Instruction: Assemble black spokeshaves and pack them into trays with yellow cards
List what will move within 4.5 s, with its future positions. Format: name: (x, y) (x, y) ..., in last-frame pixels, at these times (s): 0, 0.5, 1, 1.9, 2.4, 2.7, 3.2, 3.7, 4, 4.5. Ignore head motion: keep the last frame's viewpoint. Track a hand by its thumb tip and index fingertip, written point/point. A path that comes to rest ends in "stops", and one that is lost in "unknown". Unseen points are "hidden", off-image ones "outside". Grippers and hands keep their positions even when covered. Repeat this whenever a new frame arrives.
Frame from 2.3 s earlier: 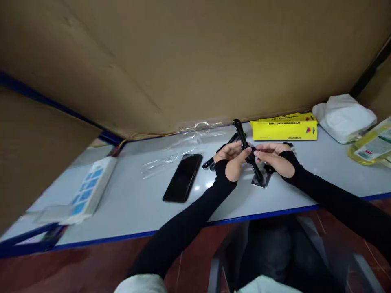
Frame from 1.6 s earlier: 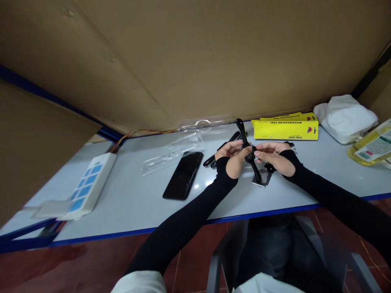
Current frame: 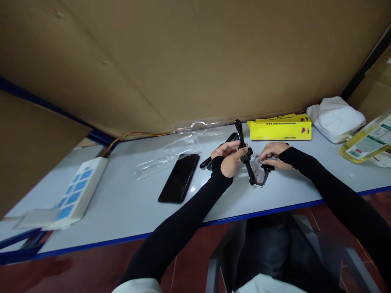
black spokeshave: (246, 154) (247, 155) (248, 156) (249, 158) stops
small silver screw: (260, 160) (265, 164) (253, 153) (253, 156) stops
left hand: (250, 147)/(241, 144) (250, 148)/(242, 144) (251, 149)/(243, 145) (255, 153)/(245, 149) stops
right hand: (263, 163)/(259, 163) (267, 165)/(266, 165) (255, 155)/(256, 153) (252, 161)/(255, 158) (250, 165)/(251, 158) (247, 163)/(262, 163) (252, 159)/(261, 165) (253, 160)/(264, 166) (252, 160)/(261, 159) (252, 161)/(256, 159)

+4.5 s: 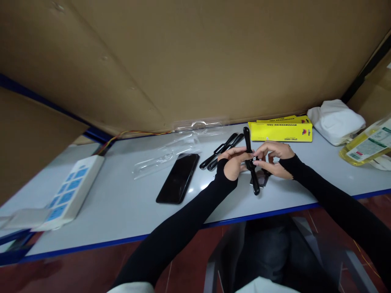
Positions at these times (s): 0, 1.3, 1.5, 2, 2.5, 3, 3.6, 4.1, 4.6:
right hand: (253, 162)/(257, 160) (251, 166)/(252, 158) (247, 165)/(253, 158) (251, 162)/(254, 157) (251, 158)/(251, 153) (255, 155)/(252, 151) (253, 159)/(253, 161) (251, 161)/(262, 167) unknown

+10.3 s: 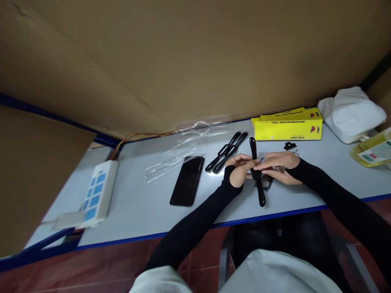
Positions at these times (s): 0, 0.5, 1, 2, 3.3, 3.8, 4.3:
black spokeshave: (257, 173) (256, 167) (255, 166) (258, 168) (262, 162) (275, 154) (281, 143)
clear plastic tray: (171, 165) (171, 165) (171, 165) (171, 165) (171, 165) (212, 170) (258, 176)
left hand: (263, 162)/(252, 160) (261, 158)/(248, 159) (257, 155)/(244, 157) (263, 158)/(248, 159) unknown
right hand: (263, 172)/(255, 170) (255, 167)/(270, 172) (261, 168)/(263, 168) (259, 164)/(261, 158) (258, 156)/(254, 162) (270, 150)/(264, 151) (273, 149)/(270, 137)

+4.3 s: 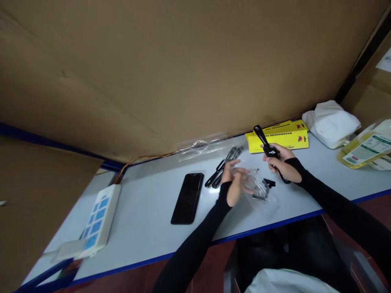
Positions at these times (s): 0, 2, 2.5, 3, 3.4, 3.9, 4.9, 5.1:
black spokeshave: (271, 153) (249, 189) (250, 192) (251, 195) (252, 197) (253, 196) (252, 197) (247, 205)
clear plastic tray: (254, 186) (250, 195) (252, 197) (250, 201) (252, 201) (252, 202) (251, 204) (244, 215)
yellow backing card: (281, 129) (281, 129) (280, 131) (285, 128) (292, 125) (285, 139) (276, 146) (261, 164)
left hand: (244, 168)/(238, 162) (255, 180)/(253, 173) (257, 182)/(254, 176) (261, 190)/(257, 178) (262, 193)/(259, 179) (263, 195)/(261, 180) (262, 193)/(262, 179) (257, 186)/(261, 179)
right hand: (264, 160)/(261, 149) (291, 123)/(308, 125) (285, 119)/(301, 120) unknown

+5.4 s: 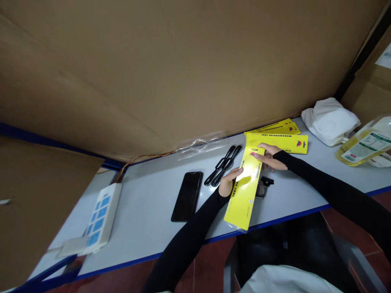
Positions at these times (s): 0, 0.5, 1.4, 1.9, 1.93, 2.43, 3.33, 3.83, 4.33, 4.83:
yellow backing card: (246, 187) (253, 175) (281, 141) (282, 155) (282, 155) (281, 148) (291, 151) stops
black spokeshave: (227, 165) (227, 165) (227, 164) (226, 164) (226, 163) (224, 161) (229, 163) (234, 168) (245, 165) (251, 166)
flat silver blade: (260, 190) (260, 190) (260, 190) (260, 190) (260, 190) (260, 190) (257, 188) (255, 171) (248, 160) (253, 161)
left hand: (245, 168)/(252, 169) (249, 176)/(253, 164) (233, 164)/(233, 161) (228, 166)/(228, 162) (228, 165)/(228, 162) (224, 162)/(225, 161) (232, 158)/(237, 158) (238, 160)/(236, 160) (243, 158)/(242, 153) (251, 158)/(246, 147)
right hand: (251, 157)/(255, 154) (251, 164)/(253, 156) (282, 143)/(278, 137) (279, 152)/(275, 146) (279, 152)/(275, 145) (281, 144)/(277, 139) (258, 199)/(251, 185) (253, 170)/(250, 166) (245, 159)/(254, 158) (248, 165)/(250, 160)

